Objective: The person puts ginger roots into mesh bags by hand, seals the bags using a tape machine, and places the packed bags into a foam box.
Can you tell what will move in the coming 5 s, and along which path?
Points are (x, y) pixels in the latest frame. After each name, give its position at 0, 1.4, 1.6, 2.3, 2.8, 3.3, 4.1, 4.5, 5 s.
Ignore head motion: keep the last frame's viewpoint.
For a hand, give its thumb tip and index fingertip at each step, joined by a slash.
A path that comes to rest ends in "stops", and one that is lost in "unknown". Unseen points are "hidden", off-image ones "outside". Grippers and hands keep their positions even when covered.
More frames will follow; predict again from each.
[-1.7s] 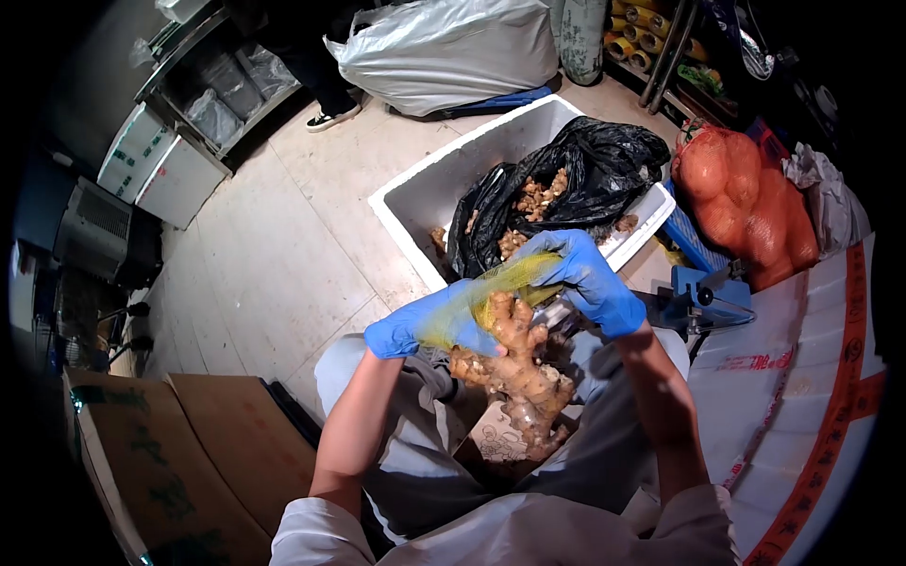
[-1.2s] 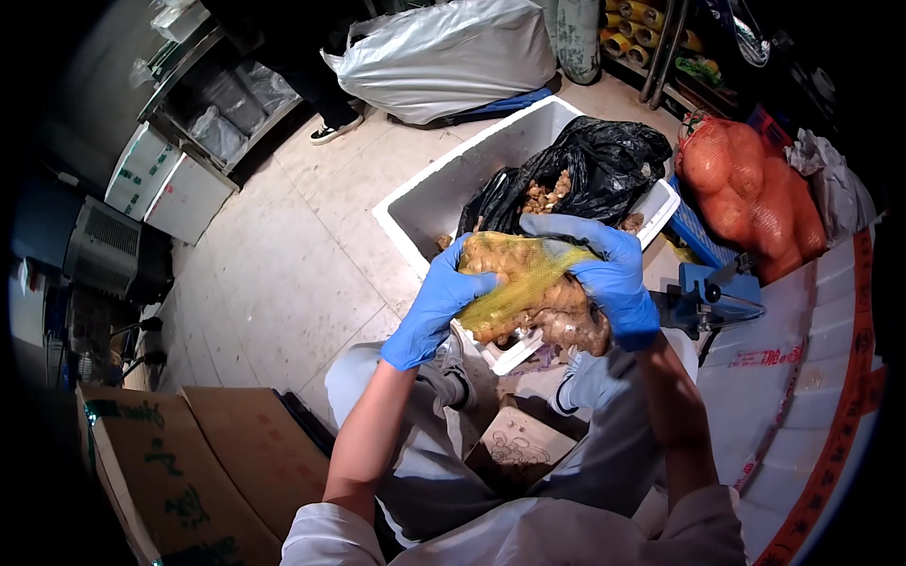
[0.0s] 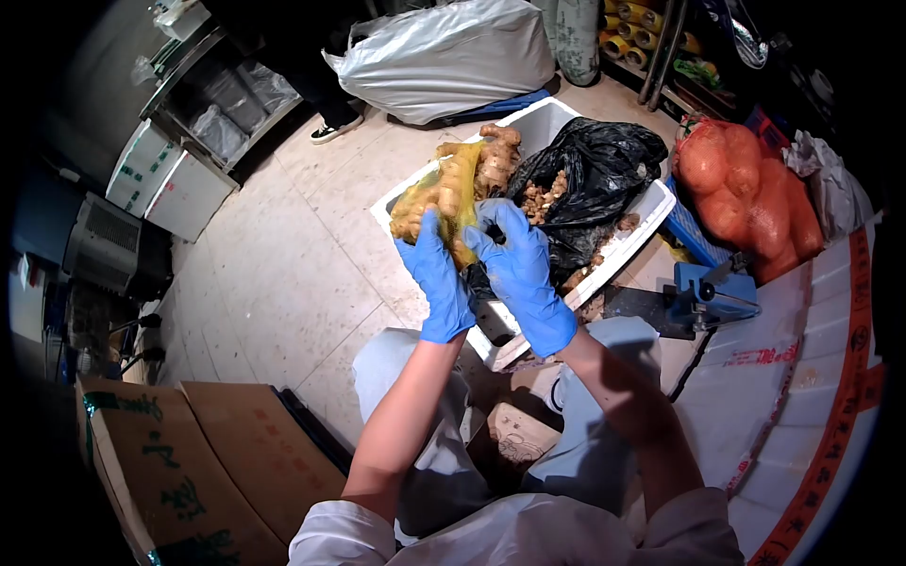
large ginger root: (456, 187) (460, 252) (456, 259) (453, 282) (434, 243) (474, 268) (458, 258) (456, 259) (462, 266)
yellow mesh bag: (442, 198) (468, 253) (464, 262) (475, 284) (456, 245) (489, 273) (477, 259) (470, 262) (475, 271)
left hand: (428, 212)/(415, 199) (424, 244)/(416, 221) (402, 253)/(400, 224) (404, 281)/(404, 241) (381, 250)/(373, 222) (435, 266)/(417, 236) (427, 283)/(395, 238) (424, 281)/(393, 238) (434, 279)/(410, 237)
right hand: (459, 232)/(480, 223) (536, 248)/(550, 236) (652, 177)/(650, 183) (560, 248)/(569, 244) (619, 213)/(614, 207) (554, 233)/(560, 233) (589, 215)/(592, 219) (566, 220)/(562, 201) (541, 261)/(550, 260)

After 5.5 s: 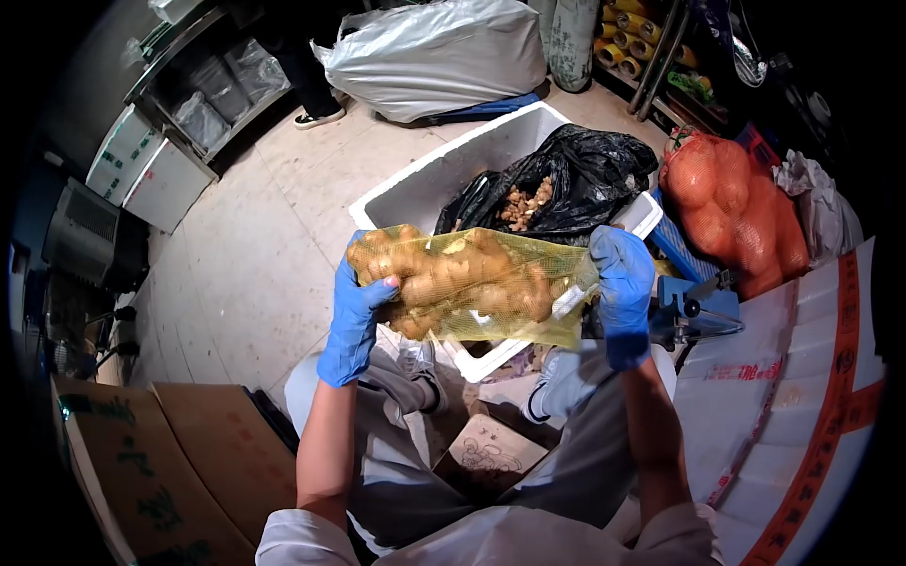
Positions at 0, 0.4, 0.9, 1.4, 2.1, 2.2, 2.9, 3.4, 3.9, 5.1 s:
large ginger root: (453, 279) (440, 276) (470, 301) (483, 313) (472, 304) (469, 303) (479, 293) (453, 284) (449, 265) (423, 221)
yellow mesh bag: (470, 283) (454, 284) (478, 308) (490, 317) (479, 308) (477, 307) (488, 293) (466, 287) (476, 269) (441, 211)
left hand: (399, 280)/(387, 238) (384, 272)/(371, 237) (457, 315)/(439, 274) (471, 332)/(458, 293) (459, 317)/(445, 281) (456, 314)/(440, 274) (447, 300)/(425, 256) (404, 289)/(382, 244) (391, 259)/(382, 229) (369, 236)/(397, 218)
right hand: (590, 243)/(591, 239) (559, 287)/(564, 288) (506, 300)/(506, 264) (532, 275)/(535, 269) (523, 264)/(520, 258) (545, 241)/(527, 239) (548, 254)/(549, 252) (573, 243)/(556, 245) (590, 235)/(583, 249) (543, 252)/(567, 218)

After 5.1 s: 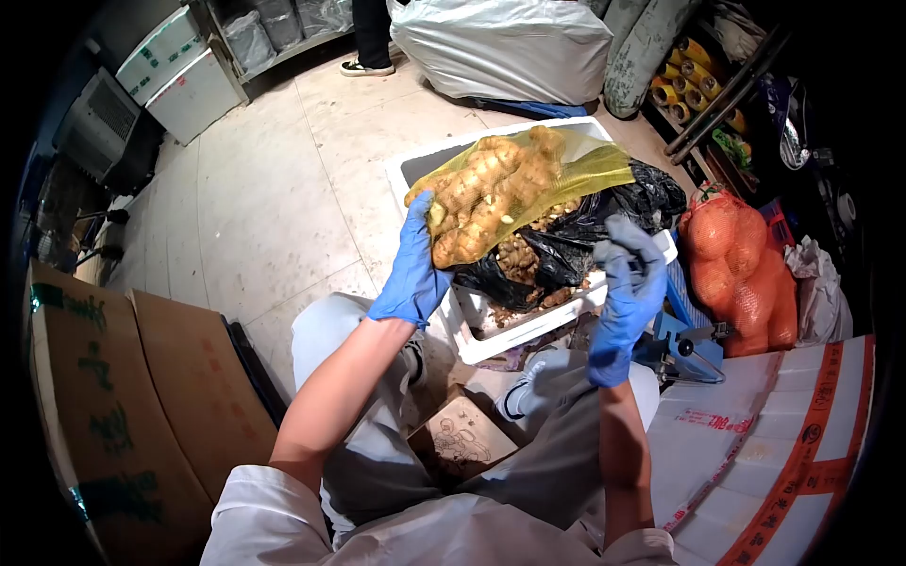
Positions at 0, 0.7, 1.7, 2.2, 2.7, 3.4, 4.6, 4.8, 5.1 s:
large ginger root: (486, 191) (501, 189) (504, 200) (513, 236) (591, 276) (580, 278) (649, 323) (683, 348) (672, 338)
yellow mesh bag: (507, 187) (510, 181) (529, 186) (536, 241) (609, 260) (587, 271) (651, 312) (685, 341) (676, 329)
left hand: (432, 188)/(457, 181) (458, 191)/(483, 181) (462, 191)/(488, 189) (458, 212)/(489, 213) (496, 248)/(513, 256) (589, 296)/(588, 254) (658, 253)/(695, 249) (698, 279)/(716, 272) (698, 285)/(704, 278)
right hand: (603, 252)/(626, 229) (521, 238)/(517, 252) (636, 239)/(622, 247) (633, 277)/(674, 201) (658, 189)/(651, 187) (590, 251)/(604, 257) (619, 340)/(645, 315) (679, 357)/(683, 336) (677, 330)/(722, 280)

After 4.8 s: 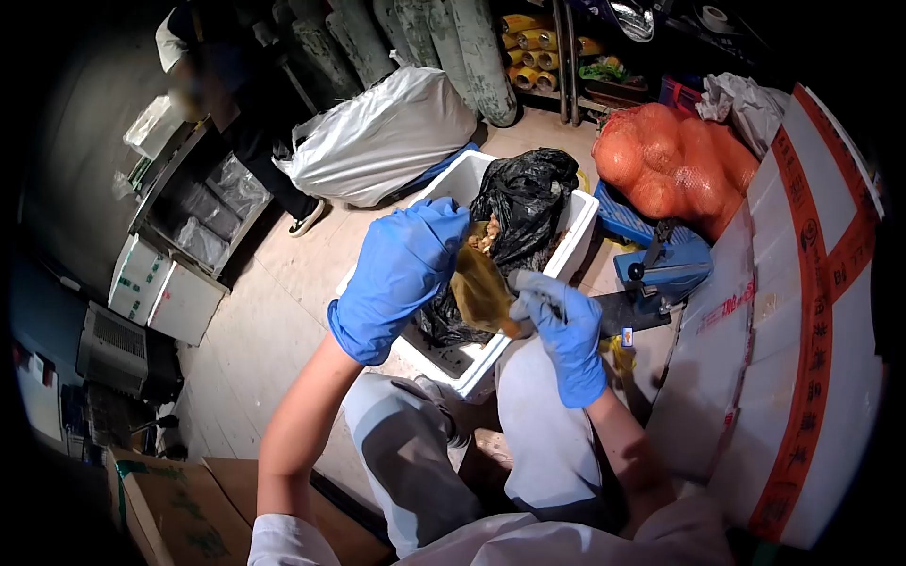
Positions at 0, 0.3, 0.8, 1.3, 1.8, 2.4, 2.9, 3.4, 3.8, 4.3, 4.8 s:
large ginger root: (484, 294) (514, 289) (601, 316) hidden hidden (609, 288) (609, 296) (609, 293) (609, 290) (610, 316) (610, 357)
yellow mesh bag: (481, 289) (514, 279) (602, 308) (629, 288) (611, 288) (609, 287) (608, 295) (608, 291) (608, 288) (611, 313) (614, 353)
tape machine lever with black knob: (665, 270) (665, 270) (665, 270) (665, 270) (665, 270) (659, 260) (616, 296) (612, 342) (627, 311) (668, 271) (668, 271)
left hand: (451, 245)/(459, 229) (508, 235)/(509, 226) (607, 282)/(600, 285) (639, 265)/(632, 265) (632, 263)/(625, 263) (632, 263)/(631, 263) (629, 265)/(629, 264) (629, 272)/(626, 267) (632, 263)/(627, 263) (634, 294)/(631, 289) (637, 327)/(634, 327)
right hand: (528, 298)/(524, 279) (533, 276)/(552, 207) (597, 313)/(613, 299) (626, 293)/(636, 298) (613, 295)/(627, 293) (622, 269)/(632, 262) (554, 303)/(553, 297) (545, 327)/(544, 325) (568, 323)/(567, 320) (673, 290)/(675, 279) (697, 378)/(736, 354)

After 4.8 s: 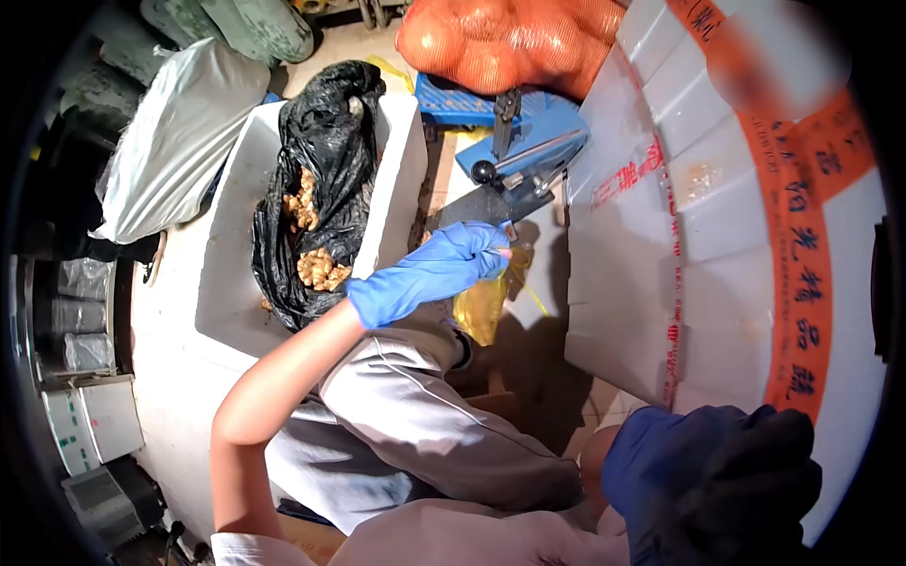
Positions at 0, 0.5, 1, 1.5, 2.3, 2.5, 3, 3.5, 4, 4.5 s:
large ginger root: (483, 306) (513, 380) (535, 446) hidden hidden hidden hidden hidden hidden hidden
yellow mesh bag: (484, 301) (532, 381) (574, 424) hidden hidden hidden hidden hidden hidden hidden
yellow mesh bag: (524, 283) (524, 283) (524, 283) (524, 283) (524, 283) (524, 283) (524, 283) (524, 283) (494, 242) (506, 244)
right hand: (619, 422)/(699, 394) (478, 373)/(573, 216) (626, 484)/(588, 412) unknown

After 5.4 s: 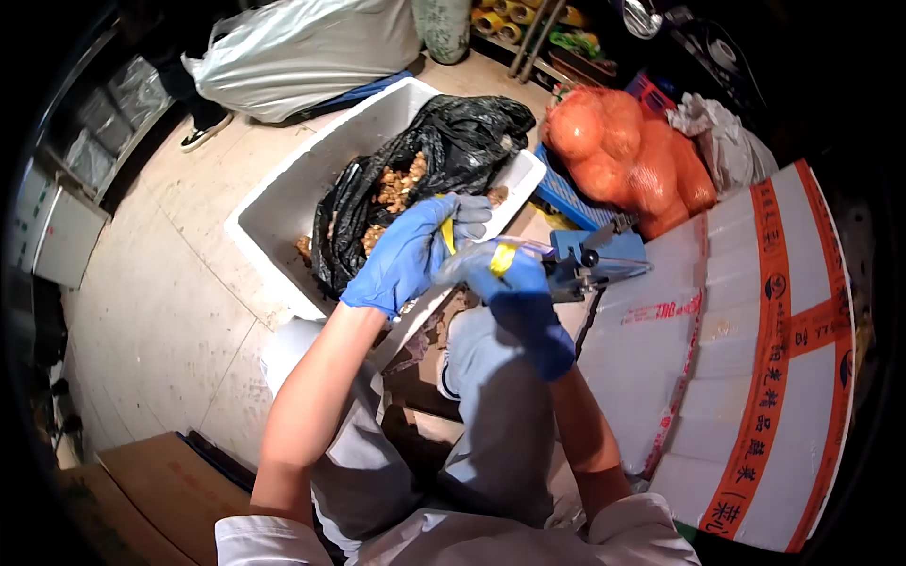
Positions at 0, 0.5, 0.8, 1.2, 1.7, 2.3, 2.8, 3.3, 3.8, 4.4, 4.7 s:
yellow mesh bag: (488, 252) (420, 246) (433, 163) (443, 236) (450, 211) (430, 220) (406, 222) (415, 208) (425, 226) (415, 230) (398, 213)
left hand: (449, 199)/(480, 207) (376, 183)/(397, 201) (421, 195)/(437, 205) (401, 175)/(407, 173) (439, 217)/(426, 220) (445, 212)/(446, 196) (412, 211)/(406, 210) (356, 198)/(366, 191) (397, 213)/(387, 218) (414, 222)/(400, 220) (362, 206)/(377, 195)
right hand: (468, 267)/(460, 273) (522, 182)/(527, 176) (419, 174)/(413, 168) (450, 174)/(436, 185) (465, 179)/(453, 182) (430, 192)/(427, 180) (438, 173)/(455, 164) (469, 189)/(456, 181) (443, 217)/(435, 212) (430, 218)/(430, 207) (417, 216)/(403, 200)

